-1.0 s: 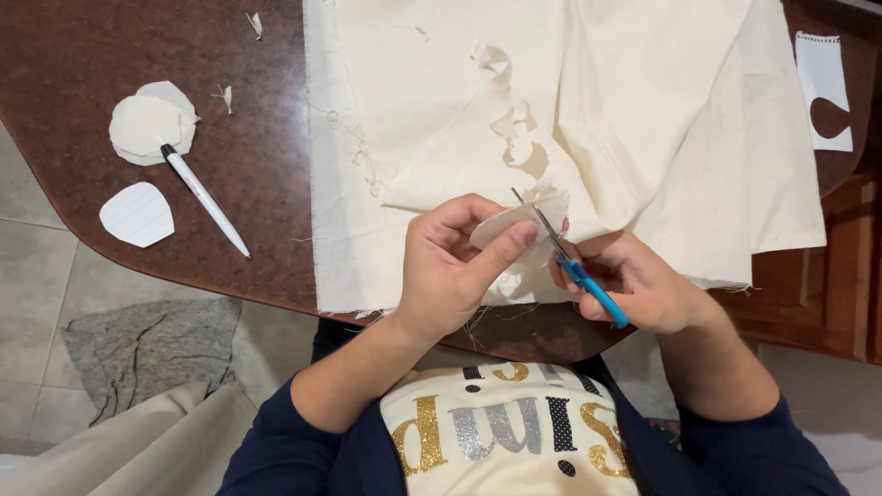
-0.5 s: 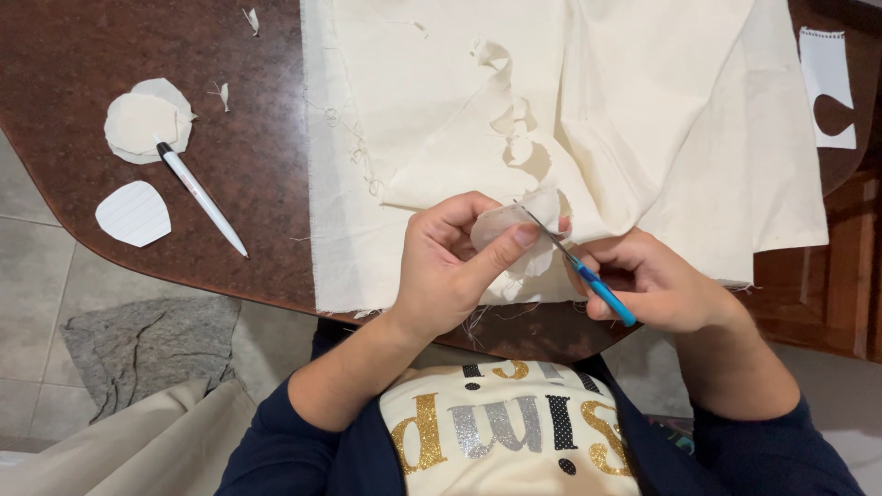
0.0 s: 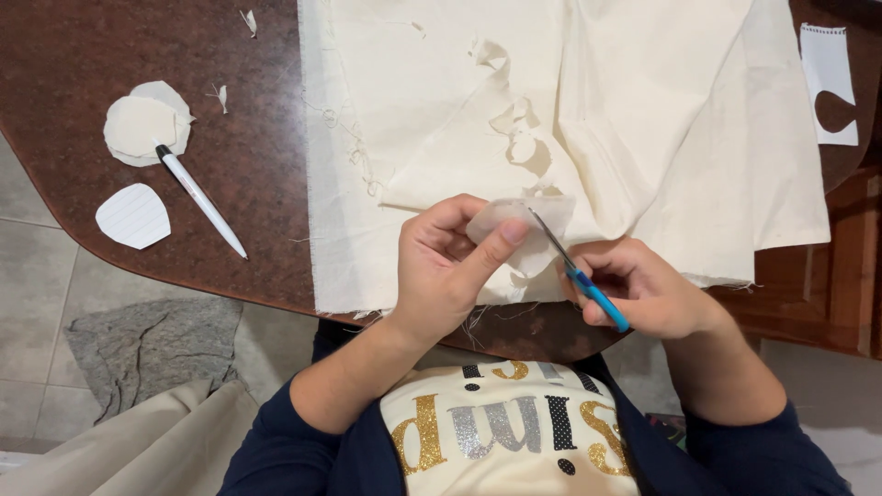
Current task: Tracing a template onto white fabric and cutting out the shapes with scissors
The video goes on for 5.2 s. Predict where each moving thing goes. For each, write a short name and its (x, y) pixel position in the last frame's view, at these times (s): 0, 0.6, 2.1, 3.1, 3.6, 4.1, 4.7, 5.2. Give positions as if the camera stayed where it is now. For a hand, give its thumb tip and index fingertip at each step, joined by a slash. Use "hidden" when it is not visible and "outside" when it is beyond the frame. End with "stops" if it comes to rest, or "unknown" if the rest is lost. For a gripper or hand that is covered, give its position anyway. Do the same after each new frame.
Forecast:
blue-handled scissors: (573, 270) (568, 266) (564, 268) (564, 268) (562, 267) (561, 266) (675, 283) (657, 160)
petal-shaped white fabric piece: (513, 220) (516, 226) (511, 226) (510, 226) (509, 226) (509, 228) (482, 221) (520, 203)
left hand: (521, 227)/(515, 228) (526, 233)/(520, 240) (527, 226)/(518, 228) (534, 224)/(522, 230) (538, 225)/(526, 228) (537, 230)/(526, 233) (511, 222)/(496, 207) (566, 227)/(558, 201)
right hand: (575, 312)/(592, 309) (568, 312)/(578, 301) (561, 312)/(564, 299) (558, 308)/(574, 312) (558, 312)/(575, 313) (560, 312)/(571, 312) (761, 326)/(641, 332) (574, 194)/(640, 184)

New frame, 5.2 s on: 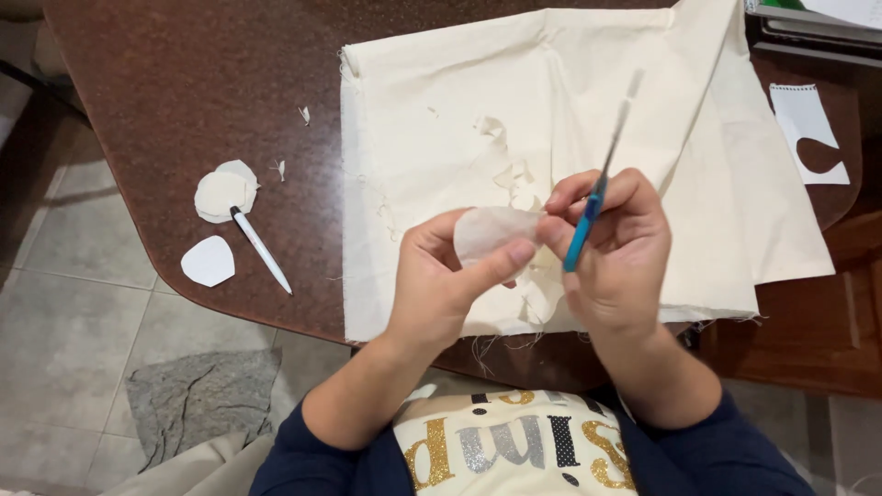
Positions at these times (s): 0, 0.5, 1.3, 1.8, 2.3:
blue-handled scissors: (597, 197) (541, 297) (537, 293) (537, 298) (547, 302)
petal-shaped white fabric piece: (496, 234) (483, 243) (479, 247) (475, 246) (488, 255)
left hand: (529, 249)/(526, 232) (514, 244)/(526, 245) (512, 245)/(522, 241) (509, 245)/(521, 237) (522, 254)/(532, 246)
right hand: (539, 226)/(587, 216) (544, 346)/(511, 322) (536, 339)/(535, 340) (534, 346)/(538, 347) (543, 347)/(544, 346)

